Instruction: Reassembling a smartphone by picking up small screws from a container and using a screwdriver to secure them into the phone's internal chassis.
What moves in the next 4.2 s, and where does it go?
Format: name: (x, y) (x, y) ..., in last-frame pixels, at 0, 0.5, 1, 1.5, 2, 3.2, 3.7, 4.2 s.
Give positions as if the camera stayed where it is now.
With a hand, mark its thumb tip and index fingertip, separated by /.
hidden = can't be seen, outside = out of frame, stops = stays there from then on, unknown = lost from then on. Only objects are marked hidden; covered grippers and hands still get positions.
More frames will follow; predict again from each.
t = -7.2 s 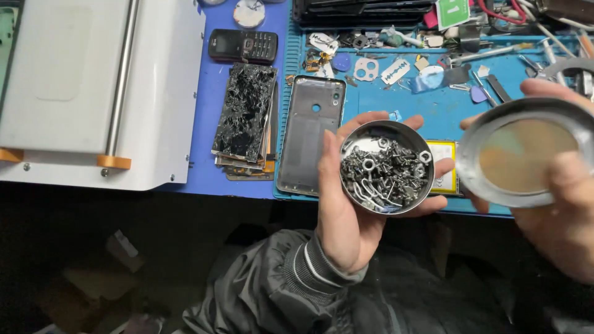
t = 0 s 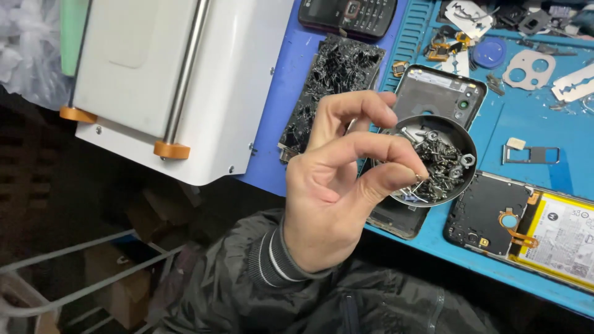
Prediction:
tiny screw: (420, 177) (429, 193) hidden hidden hidden hidden hidden hidden
left hand: (418, 179)/(414, 174) (419, 197)/(417, 190) (388, 219)/(346, 231) outside outside outside outside (568, 284)/outside

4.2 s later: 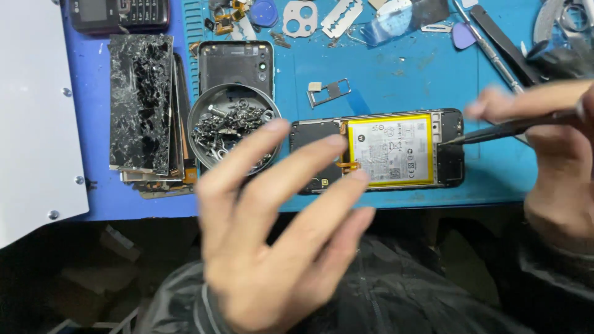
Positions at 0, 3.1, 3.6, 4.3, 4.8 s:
black precision screwdriver: (515, 128) hidden hidden (368, 159) (386, 177)
left hand: (359, 205)/(361, 178) (241, 145)/(238, 155) (230, 149)/(222, 141) (163, 170)/(156, 151) (182, 168)/(186, 148)

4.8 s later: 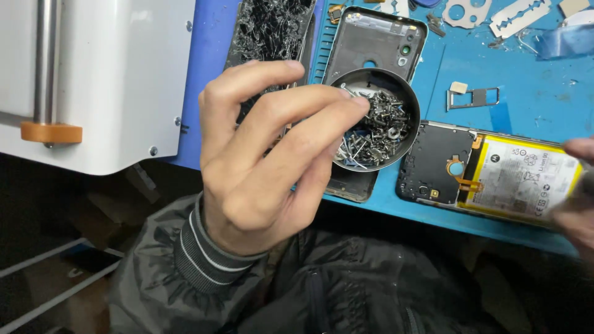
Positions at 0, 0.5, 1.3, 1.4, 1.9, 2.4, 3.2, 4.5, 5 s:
black precision screwdriver: (476, 199) (485, 222) (433, 216) (436, 212) (421, 205) (414, 203) (432, 202) (445, 216) (440, 217)
left hand: (330, 129)/(364, 109) (393, 158)/(386, 141) (391, 161)/(378, 130) (390, 162)/(382, 137) (409, 171)/(383, 104) (397, 173)/(372, 117) (397, 163)/(385, 94) (384, 158)/(381, 127) (383, 156)/(390, 100)
right hand: (540, 205)/(560, 144) (466, 199)/(472, 157) (439, 197)/(406, 153) (430, 183)/(422, 137) (429, 205)/(403, 139) (431, 205)/(396, 149) (453, 212)/(415, 137) (444, 214)/(409, 166) (438, 206)/(401, 166)

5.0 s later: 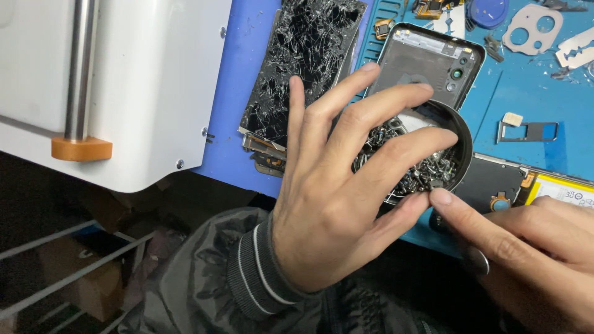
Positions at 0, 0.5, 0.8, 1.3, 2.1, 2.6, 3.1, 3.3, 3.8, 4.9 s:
black precision screwdriver: (476, 259) (460, 258) (466, 259) (482, 255) (492, 247) (521, 247) (483, 250) (477, 245) (475, 255) (467, 254)
left hand: (426, 195)/(445, 143) (433, 182)/(433, 176) (446, 156)/(424, 179) (420, 164)/(422, 163) (414, 176)/(424, 177) (404, 184)/(404, 184) (426, 194)/(425, 157) (427, 190)/(420, 165) (428, 199)/(426, 154) (414, 182)/(412, 171)
right hand: (474, 245)/(439, 199) (477, 264)/(434, 201) (480, 261)/(446, 201) (485, 248)/(464, 196) (480, 233)/(477, 192) (502, 227)/(504, 176) (472, 244)/(464, 180) (464, 226)/(460, 173) (476, 230)/(441, 196) (482, 247)/(437, 196)

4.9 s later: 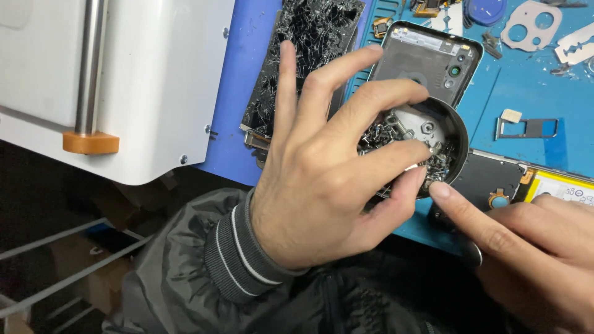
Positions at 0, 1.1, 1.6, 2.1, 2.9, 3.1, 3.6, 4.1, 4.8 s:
black precision screwdriver: (471, 251) (467, 245) (469, 244) (469, 242) (468, 239) (472, 239) (473, 237) (472, 240) (464, 260)
left hand: (415, 175)/(414, 163) (423, 153)/(405, 168) (417, 156)/(411, 163) (411, 153)/(411, 166) (414, 144)/(417, 155) (411, 139)/(418, 161) (406, 132)/(415, 160) (422, 163)/(412, 161) (365, 177)/(371, 168)
right hand: (487, 245)/(441, 192) (489, 245)/(437, 191) (490, 242)/(439, 190) (485, 246)/(442, 189) (477, 241)/(441, 186) (479, 234)/(444, 183) (477, 235)/(445, 180) (481, 240)/(444, 183) (476, 251)/(431, 196)

